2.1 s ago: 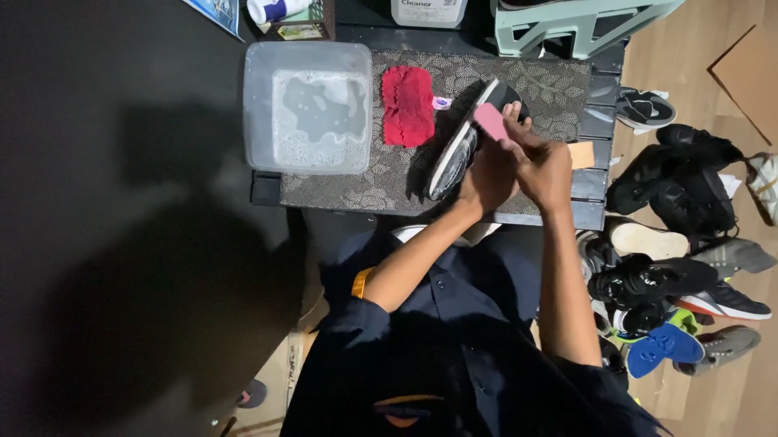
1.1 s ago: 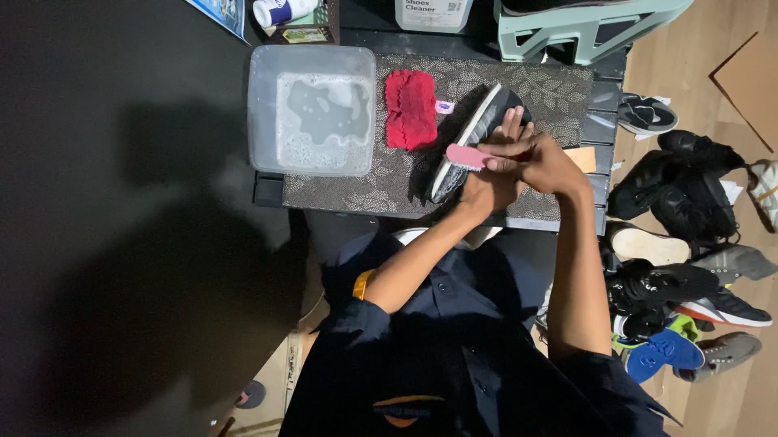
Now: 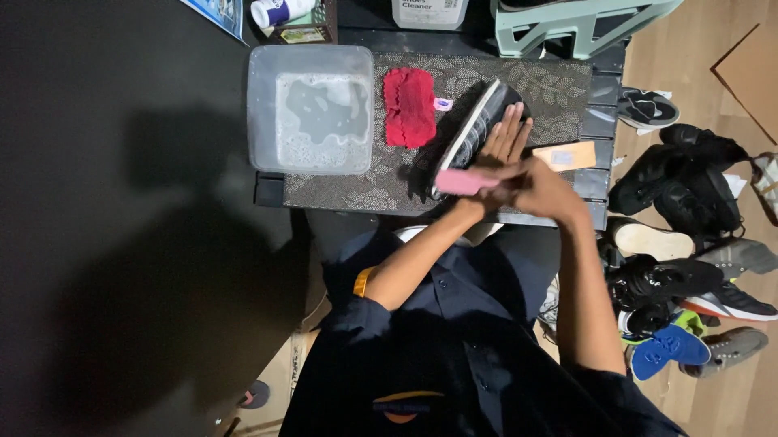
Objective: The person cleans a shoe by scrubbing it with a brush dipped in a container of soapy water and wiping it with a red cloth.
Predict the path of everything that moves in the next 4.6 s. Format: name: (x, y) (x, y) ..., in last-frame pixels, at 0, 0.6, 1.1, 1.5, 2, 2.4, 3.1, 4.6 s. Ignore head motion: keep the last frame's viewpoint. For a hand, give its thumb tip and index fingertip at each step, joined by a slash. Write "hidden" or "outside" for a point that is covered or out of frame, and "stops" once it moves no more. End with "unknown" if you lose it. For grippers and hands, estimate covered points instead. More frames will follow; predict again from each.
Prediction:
pink scrub brush: (463, 182) (529, 79) (504, 103) (463, 181) (529, 70) (463, 177) (497, 121) (450, 196)
left hand: (536, 160)/(532, 120) (535, 164)/(523, 125) (535, 170)/(526, 137) (533, 173)/(525, 141) (533, 166)/(524, 123) (534, 175)/(522, 157) (537, 170)/(525, 139) (530, 151)/(529, 120)
right hand: (488, 196)/(478, 182) (526, 100)/(534, 81) (513, 124)/(516, 125) (489, 182)/(481, 171) (532, 95)/(537, 84) (491, 170)/(482, 163) (515, 128)/(519, 127) (505, 187)/(497, 181)

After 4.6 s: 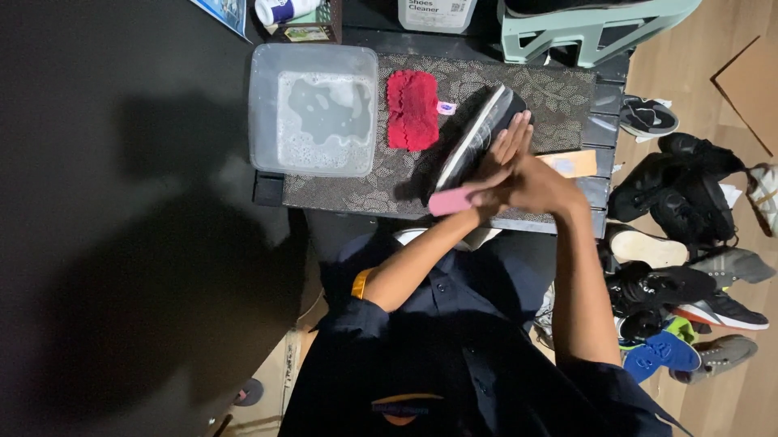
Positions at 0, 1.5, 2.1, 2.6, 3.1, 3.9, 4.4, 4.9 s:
black sneaker with white sole: (478, 141) (475, 146) (473, 141) (501, 131) (478, 139) (468, 156) (488, 135) (472, 139)
pink scrub brush: (453, 200) (544, 89) (584, 120) (551, 150) (530, 131) (517, 119) (519, 115) (524, 114)
red cloth: (412, 109) (412, 109) (412, 109) (412, 109) (431, 82) (525, 89) (461, 136) (416, 224)
left hand: (534, 157)/(534, 126) (541, 175)/(534, 144) (513, 178)/(530, 133) (472, 122)/(495, 80) (432, 107)/(425, 60) (505, 107)/(520, 89) (457, 171)/(475, 139) (420, 241)/(422, 224)
right hand: (508, 193)/(500, 186) (550, 110)/(554, 102) (583, 143)/(590, 133) (521, 172)/(528, 157) (487, 157)/(524, 130) (482, 142)/(521, 104) (481, 137)/(516, 102) (482, 142)/(508, 120)

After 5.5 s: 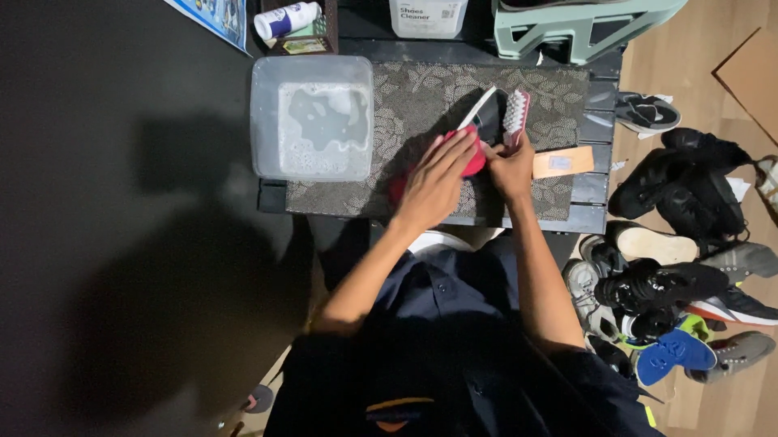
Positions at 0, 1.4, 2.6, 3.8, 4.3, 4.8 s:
black sneaker with white sole: (483, 130) (479, 130) (470, 137) (472, 155) (452, 166) (461, 151)
pink scrub brush: (515, 117) (519, 110) (526, 111) (482, 96) (488, 90) (381, 20)
red cloth: (456, 155) (385, 104) stops
left hand: (458, 172)/(476, 147) (507, 17)/(496, 13) (469, 84)/(479, 67) (484, 120)/(468, 143) (499, 113)/(485, 120) (389, 50)/(402, 44)
right hand: (478, 142)/(497, 130) (483, 135)/(510, 138) (487, 136)/(504, 129) (482, 146)/(489, 93) (460, 151)/(514, 71) (475, 167)/(498, 90)

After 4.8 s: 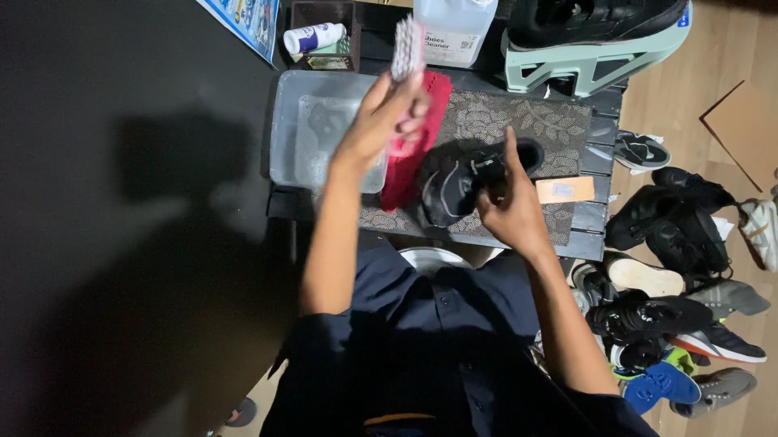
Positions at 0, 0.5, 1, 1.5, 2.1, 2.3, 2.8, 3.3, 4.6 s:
black sneaker with white sole: (472, 180) (469, 187) (467, 181) (463, 201) (460, 174) (464, 194) (475, 215) (468, 217) (473, 229)
pink scrub brush: (407, 55) (348, 127) (354, 135) (339, 127) (343, 138) (343, 137) (334, 141) (334, 135) (455, 218)
left hand: (413, 82)/(424, 77) (327, 157)/(340, 133) (335, 159)/(343, 147) (326, 149)/(331, 125) (330, 166)/(336, 137) (330, 170)/(338, 139) (322, 167)/(328, 145) (323, 161)/(328, 139) (442, 232)/(451, 223)
right hand: (484, 196)/(510, 126) (487, 176)/(482, 174) (490, 196)/(481, 168) (478, 177)/(478, 182) (472, 180)/(480, 141) (478, 181)/(466, 166) (497, 178)/(476, 186) (487, 184)/(472, 197) (480, 190)/(482, 202)

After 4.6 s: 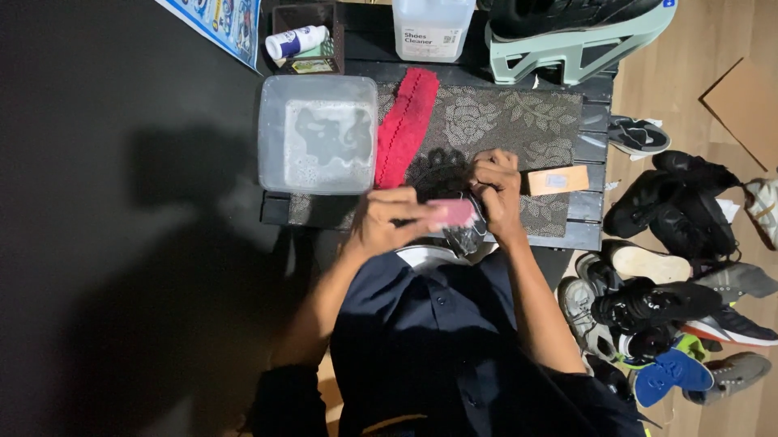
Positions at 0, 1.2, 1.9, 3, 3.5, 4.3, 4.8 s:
black sneaker with white sole: (469, 223) (468, 217) (469, 214) (468, 168) (472, 176) (473, 187) (479, 186)
pink scrub brush: (447, 212) (442, 199) (443, 197) (450, 203) (447, 171) (441, 168) (460, 239)
left hand: (435, 227)/(444, 217) (433, 205)/(441, 187) (441, 171)/(433, 186) (446, 215)/(440, 211) (440, 182)/(429, 218) (436, 178)/(421, 214) (446, 221)/(423, 226)
right hand: (474, 183)/(476, 196) (472, 183)/(472, 193) (472, 183)/(470, 192) (505, 149)/(491, 167) (492, 160)/(487, 174) (490, 162)/(491, 175) (498, 161)/(490, 179)

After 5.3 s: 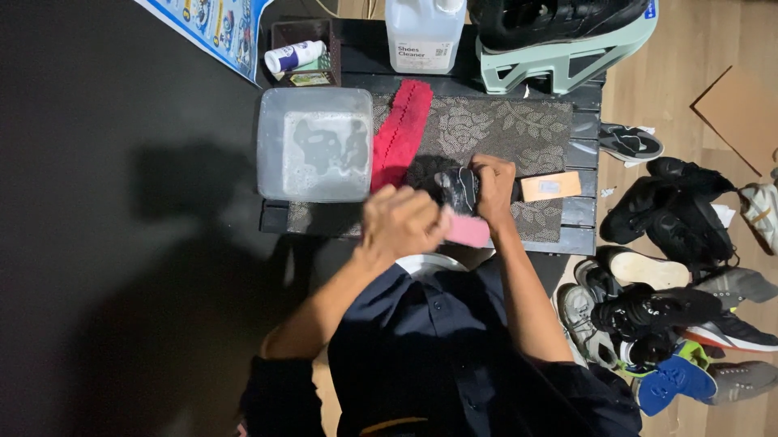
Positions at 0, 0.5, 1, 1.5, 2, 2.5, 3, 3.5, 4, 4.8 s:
black sneaker with white sole: (463, 191) (467, 201) (459, 205) (463, 207) (464, 212) (466, 192) (483, 159) (474, 156) (476, 165) (460, 155)
pink scrub brush: (464, 229) (439, 195) (441, 222) (448, 228) (443, 228) (446, 201) (462, 165) (461, 177) (452, 153) (452, 184)
left hand: (443, 202)/(421, 219) (424, 166)/(401, 192) (436, 185)/(409, 199) (448, 193)/(419, 191) (450, 189)/(425, 193) (437, 171)/(411, 175) (450, 186)/(443, 197) (445, 188)/(433, 195) (431, 165)/(415, 168) (441, 195)/(422, 190)
right hand: (477, 168)/(477, 184) (475, 179)/(476, 193) (463, 184)/(471, 198) (465, 189)/(470, 199) (469, 189)/(474, 198) (478, 177)/(477, 188) (509, 135)/(491, 160) (498, 135)/(489, 161) (493, 138)/(486, 162) (486, 141)/(484, 163)

